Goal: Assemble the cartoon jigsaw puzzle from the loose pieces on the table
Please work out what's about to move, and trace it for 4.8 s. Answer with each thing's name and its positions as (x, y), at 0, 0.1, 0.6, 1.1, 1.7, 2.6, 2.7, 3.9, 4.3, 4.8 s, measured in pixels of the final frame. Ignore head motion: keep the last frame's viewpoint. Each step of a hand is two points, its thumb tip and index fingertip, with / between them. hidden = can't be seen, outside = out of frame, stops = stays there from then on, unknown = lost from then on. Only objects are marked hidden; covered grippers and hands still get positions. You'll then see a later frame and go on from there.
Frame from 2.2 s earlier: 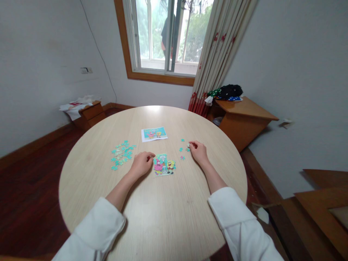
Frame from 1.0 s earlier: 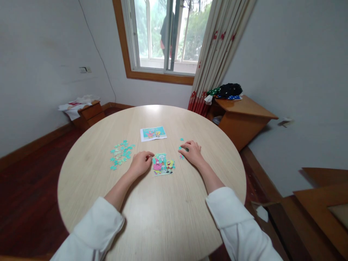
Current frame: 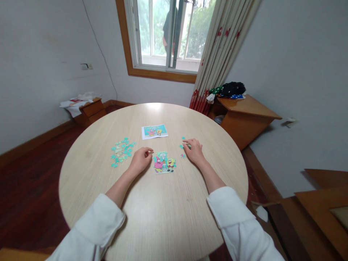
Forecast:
left hand: (150, 155)/(153, 152) (150, 154)/(153, 151) (144, 147)/(145, 147) (121, 137)/(123, 138) (106, 140)/(106, 139) (107, 139)/(110, 139) (107, 139)/(110, 138) (119, 150)/(115, 151) (121, 163)/(116, 158) (120, 164)/(116, 159)
right hand: (184, 144)/(182, 142) (188, 142)/(185, 141) (191, 137)/(187, 135) (179, 146)/(179, 143) (179, 145)/(181, 145) (181, 146)/(180, 146) stops

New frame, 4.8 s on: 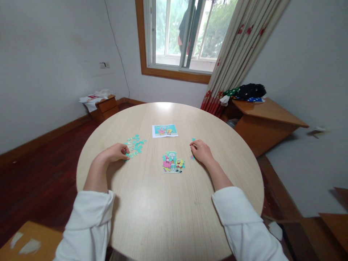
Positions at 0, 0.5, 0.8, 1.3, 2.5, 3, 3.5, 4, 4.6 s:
partly assembled cartoon puzzle: (173, 163) (173, 163) (173, 163) (173, 163) (174, 161) (174, 160) (174, 156) stops
turquoise puzzle piece: (128, 154) (130, 151) (145, 145) (152, 148) (152, 146) (151, 146) (156, 149) (161, 155) (163, 159)
left hand: (130, 160)/(127, 154) (132, 155)/(128, 152) (148, 145)/(145, 143) (153, 148)/(153, 145) (152, 146)/(152, 144) (152, 146)/(152, 143) (158, 148)/(158, 145) (162, 153)/(162, 153) (163, 158)/(166, 158)
right hand: (193, 146)/(190, 146) (193, 146)/(190, 146) (193, 146)/(190, 146) (192, 142)/(190, 137) (159, 157)/(165, 146) (160, 156)/(166, 145) (164, 149)/(168, 139) (173, 144)/(175, 134) (172, 144)/(174, 136)

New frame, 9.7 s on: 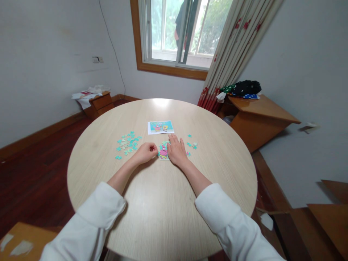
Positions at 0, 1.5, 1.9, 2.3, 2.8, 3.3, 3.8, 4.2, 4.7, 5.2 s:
pale turquoise puzzle piece: hidden hidden hidden (122, 144) (122, 143) (148, 140) (162, 150) (164, 148) (164, 149) (161, 154)
left hand: (157, 153)/(156, 154) (155, 153)/(151, 153) (130, 137)/(128, 140) (124, 145)/(121, 144) (122, 145)/(122, 143) (151, 140)/(147, 138) (163, 149)/(161, 147) (164, 150)/(161, 148) (165, 152)/(162, 151) (163, 154)/(159, 155)
right hand: (169, 144)/(168, 135) (169, 143)/(169, 135) (169, 143)/(169, 135) (170, 142)/(169, 134) (190, 136)/(183, 130) (176, 141)/(169, 139) (163, 150)/(161, 149) (164, 149)/(167, 148) (166, 152)/(166, 149) (178, 156)/(181, 156)

